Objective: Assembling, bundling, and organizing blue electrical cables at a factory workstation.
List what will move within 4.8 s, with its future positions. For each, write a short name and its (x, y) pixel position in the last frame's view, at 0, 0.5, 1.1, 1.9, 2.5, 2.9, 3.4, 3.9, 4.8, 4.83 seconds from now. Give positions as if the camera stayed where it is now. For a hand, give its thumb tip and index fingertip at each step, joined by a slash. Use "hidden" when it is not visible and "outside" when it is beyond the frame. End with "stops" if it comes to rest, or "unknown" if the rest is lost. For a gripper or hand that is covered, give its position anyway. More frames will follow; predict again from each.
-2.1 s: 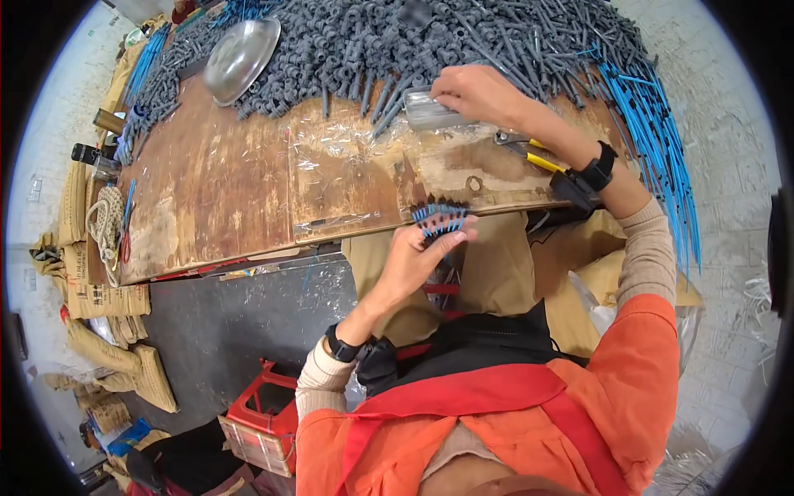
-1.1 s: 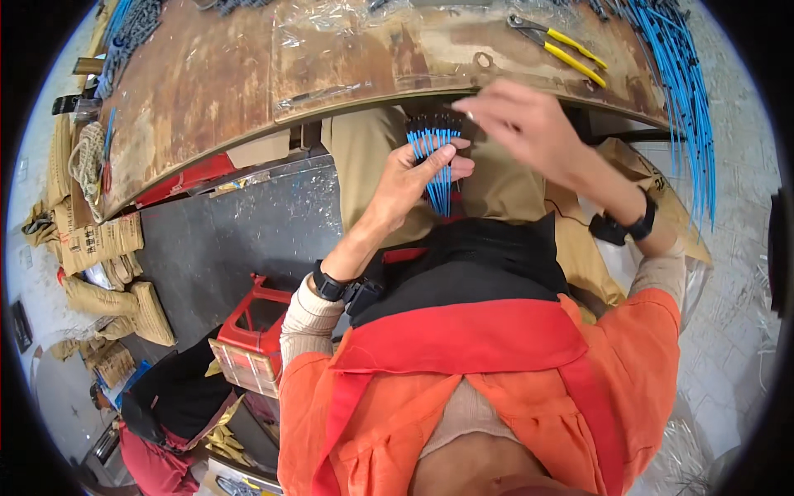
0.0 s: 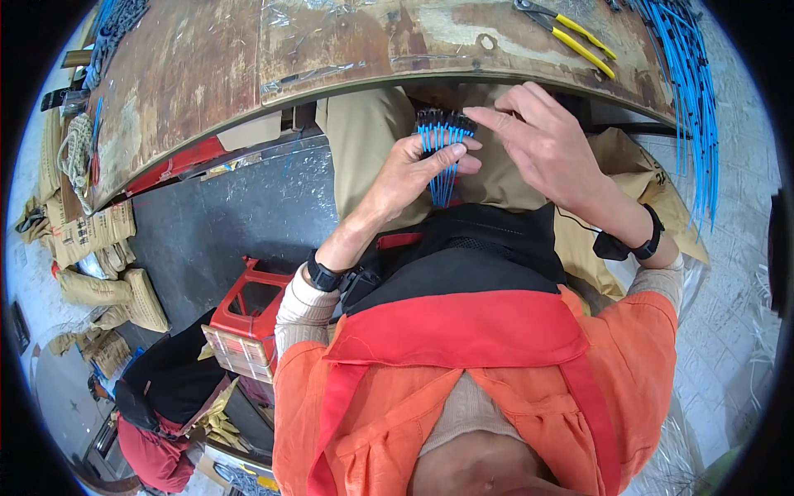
bundle of blue ribs with black tips: (443, 149) (447, 149) (452, 130) (460, 103) (460, 91) (431, 55) (427, 57) (432, 61) (434, 54) (433, 54)
thin metal wire: (469, 117) (463, 118) (464, 120) (477, 101) (486, 86) (439, 70) (429, 71) (430, 73) (423, 59) (422, 59)
thin metal wire: hidden hidden hidden hidden outside (531, 27) (497, 37) (495, 38) (488, 24) (487, 23)
right hand: (503, 128)/(474, 109) (492, 131)/(476, 115) (497, 129)/(473, 111) outside outside (530, 34)/(506, 11) (527, 58)/(486, 20) (524, 55)/(486, 19) (538, 40)/(489, 10) (538, 40)/(490, 10)

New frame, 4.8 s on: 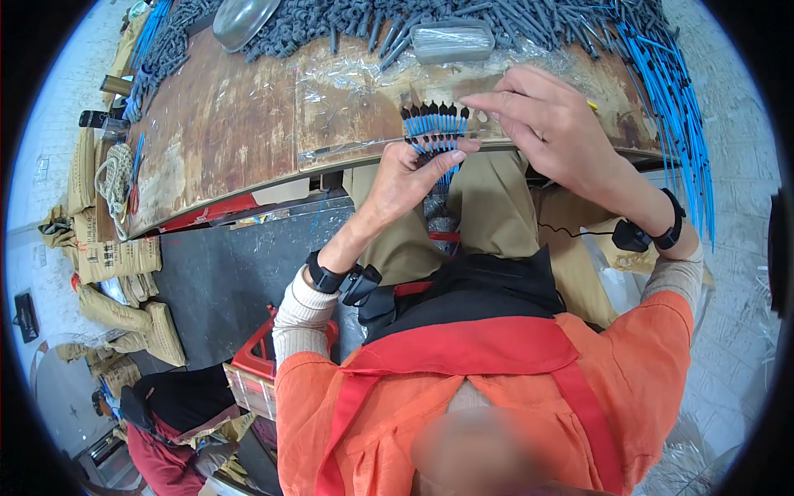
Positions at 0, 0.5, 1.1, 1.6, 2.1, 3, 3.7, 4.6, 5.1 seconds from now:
thin metal wire: (471, 109) (466, 105) (462, 101) (460, 100) (459, 99) (455, 99) (441, 100) (442, 100) (458, 102)
right hand: (513, 116)/(472, 99) (494, 113)/(471, 96) (495, 109)/(469, 92) (494, 108)/(464, 92) (503, 107)/(469, 90) (486, 103)/(456, 89) (489, 104)/(450, 89) (493, 102)/(451, 86) (498, 93)/(468, 75)

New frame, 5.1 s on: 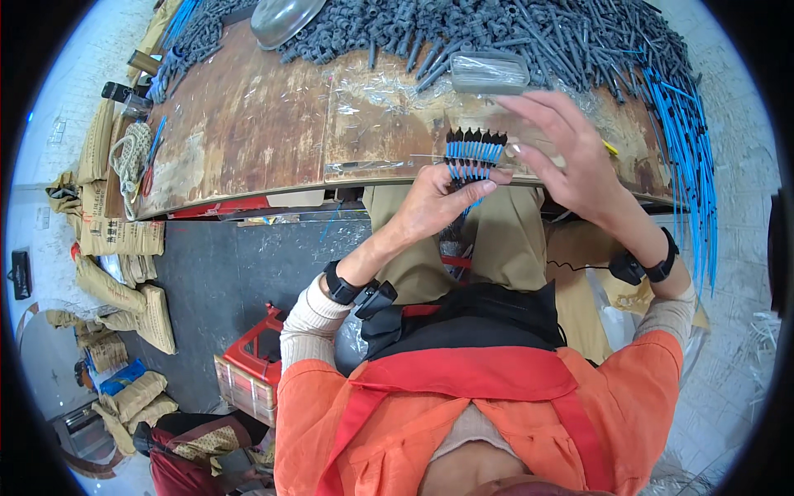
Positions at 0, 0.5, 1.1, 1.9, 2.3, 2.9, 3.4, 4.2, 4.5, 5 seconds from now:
bundle of blue ribs with black tips: (473, 161) (475, 164) (484, 179) (461, 204) (459, 164) (443, 176) (456, 184) (458, 193) stops
thin metal wire: (458, 160) (460, 163) (453, 182) (442, 211) (451, 161) (458, 180) (462, 194) (462, 215) stops
thin metal wire: (490, 135) (503, 135) hidden hidden (443, 129) (459, 184) (470, 224) (472, 248) stops
left hand: (489, 186)/(503, 176) (492, 190)/(507, 183) (512, 200)/(526, 186) (476, 242)/(492, 232) (474, 188)/(486, 177) (440, 189)/(432, 151) (454, 191)/(478, 160) (445, 194)/(473, 161) (445, 191)/(472, 163) (439, 190)/(472, 164)
right hand: (533, 134)/(509, 114) (552, 142)/(538, 125) (538, 91)/(503, 78) (479, 202)/(447, 191) (477, 174)/(465, 146) (435, 184)/(422, 169) (535, 146)/(524, 121) (505, 138)/(484, 119) stops

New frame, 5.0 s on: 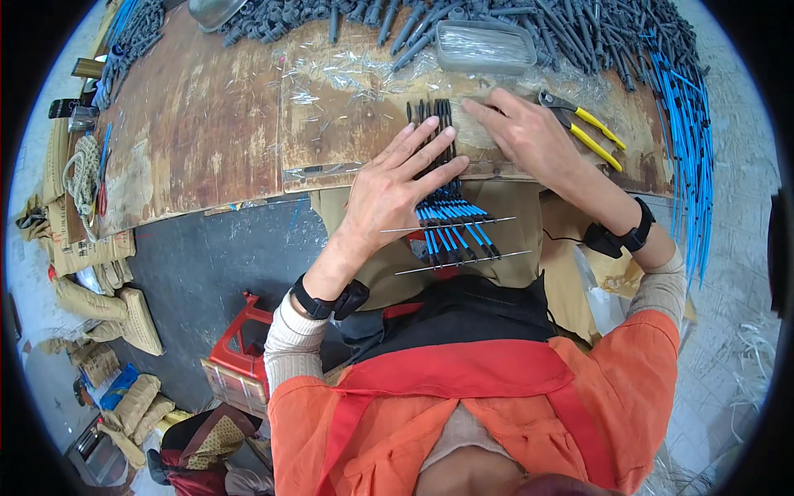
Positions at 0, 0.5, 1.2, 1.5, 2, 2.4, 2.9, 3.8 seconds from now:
thin metal wire: (449, 224) (450, 217) (454, 212) (455, 213) (458, 210) (454, 210) (453, 207) (455, 221)
thin metal wire: (464, 262) (464, 254) (469, 248) (472, 248) (472, 242) (465, 240) (465, 235) (468, 250)
left hand: (422, 191)/(463, 161) (424, 191)/(474, 148) (411, 197)/(470, 135) (411, 196)/(471, 134) (407, 194)/(470, 134) (407, 189)/(477, 143) (431, 188)/(480, 152) (423, 189)/(477, 157)
right hand: (494, 126)/(471, 102) (483, 113)/(468, 98) (480, 112)/(443, 94) (476, 110)/(438, 94) (467, 117)/(436, 94) (462, 114)/(437, 93) (461, 113)/(437, 92) (490, 118)/(474, 103)

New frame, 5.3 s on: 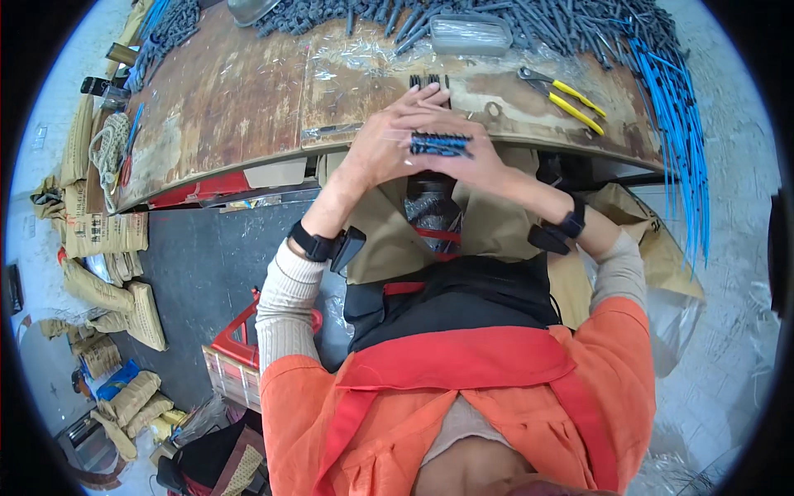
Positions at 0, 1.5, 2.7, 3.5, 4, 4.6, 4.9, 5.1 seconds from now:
bundle of blue ribs with black tips: (438, 144) (455, 134) (439, 126) (437, 121) stops
gray plastic hub: hidden (345, 7) (390, 57) (393, 53) (390, 50) (393, 47) (386, 50) (387, 51)
left hand: (437, 151)/(459, 117) (357, 13)/(344, 5) (375, 61)/(378, 36) (378, 58)/(383, 43) (371, 56)/(380, 43) (374, 56)/(382, 43) (357, 53)/(377, 45) (361, 52)/(378, 43)
right hand: (415, 169)/(403, 126) (435, 145)/(425, 138) (419, 117)/(407, 113) (417, 111)/(406, 105) (414, 108)/(405, 106) stops

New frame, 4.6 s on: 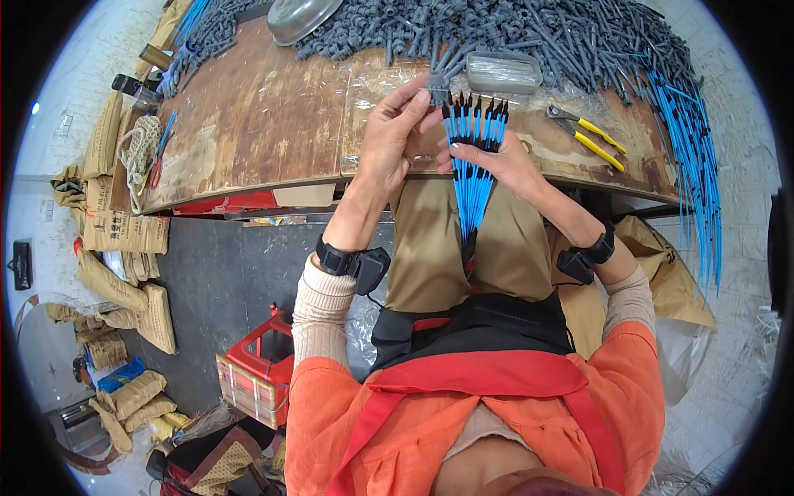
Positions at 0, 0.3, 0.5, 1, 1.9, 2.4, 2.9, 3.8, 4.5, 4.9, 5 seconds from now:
bundle of blue ribs with black tips: (473, 159) (469, 159) (471, 160) (470, 161) (468, 168) (466, 167) (462, 167) (462, 166) (463, 182) (455, 191) (453, 190)
thin metal wire: (466, 95) (456, 96) (461, 98) (461, 99) (460, 95) (434, 109) (450, 96) hidden hidden hidden hidden
gray plastic hub: (437, 87) (431, 89) (432, 91) (431, 89) (438, 87) (438, 89) (440, 88) (435, 98) (434, 114) (418, 112) (415, 112)
left hand: (419, 95)/(426, 81) (404, 91)/(422, 83) (409, 91)/(423, 82) (440, 111)/(423, 84) (441, 107)/(428, 83) (440, 110)/(425, 87) (433, 108)/(433, 84) (427, 110)/(438, 94) (431, 114)/(445, 97) (429, 128)/(425, 119) (427, 129)/(422, 119)
right hand: (454, 148)/(445, 146) (453, 152)/(442, 148) (452, 153)/(442, 149) (449, 153)/(444, 151) (470, 146)/(467, 133) (465, 142)/(461, 136) (465, 137)/(462, 143) (460, 144)/(451, 151) (461, 159)/(450, 164) (448, 161)/(443, 167) (447, 160)/(443, 165)

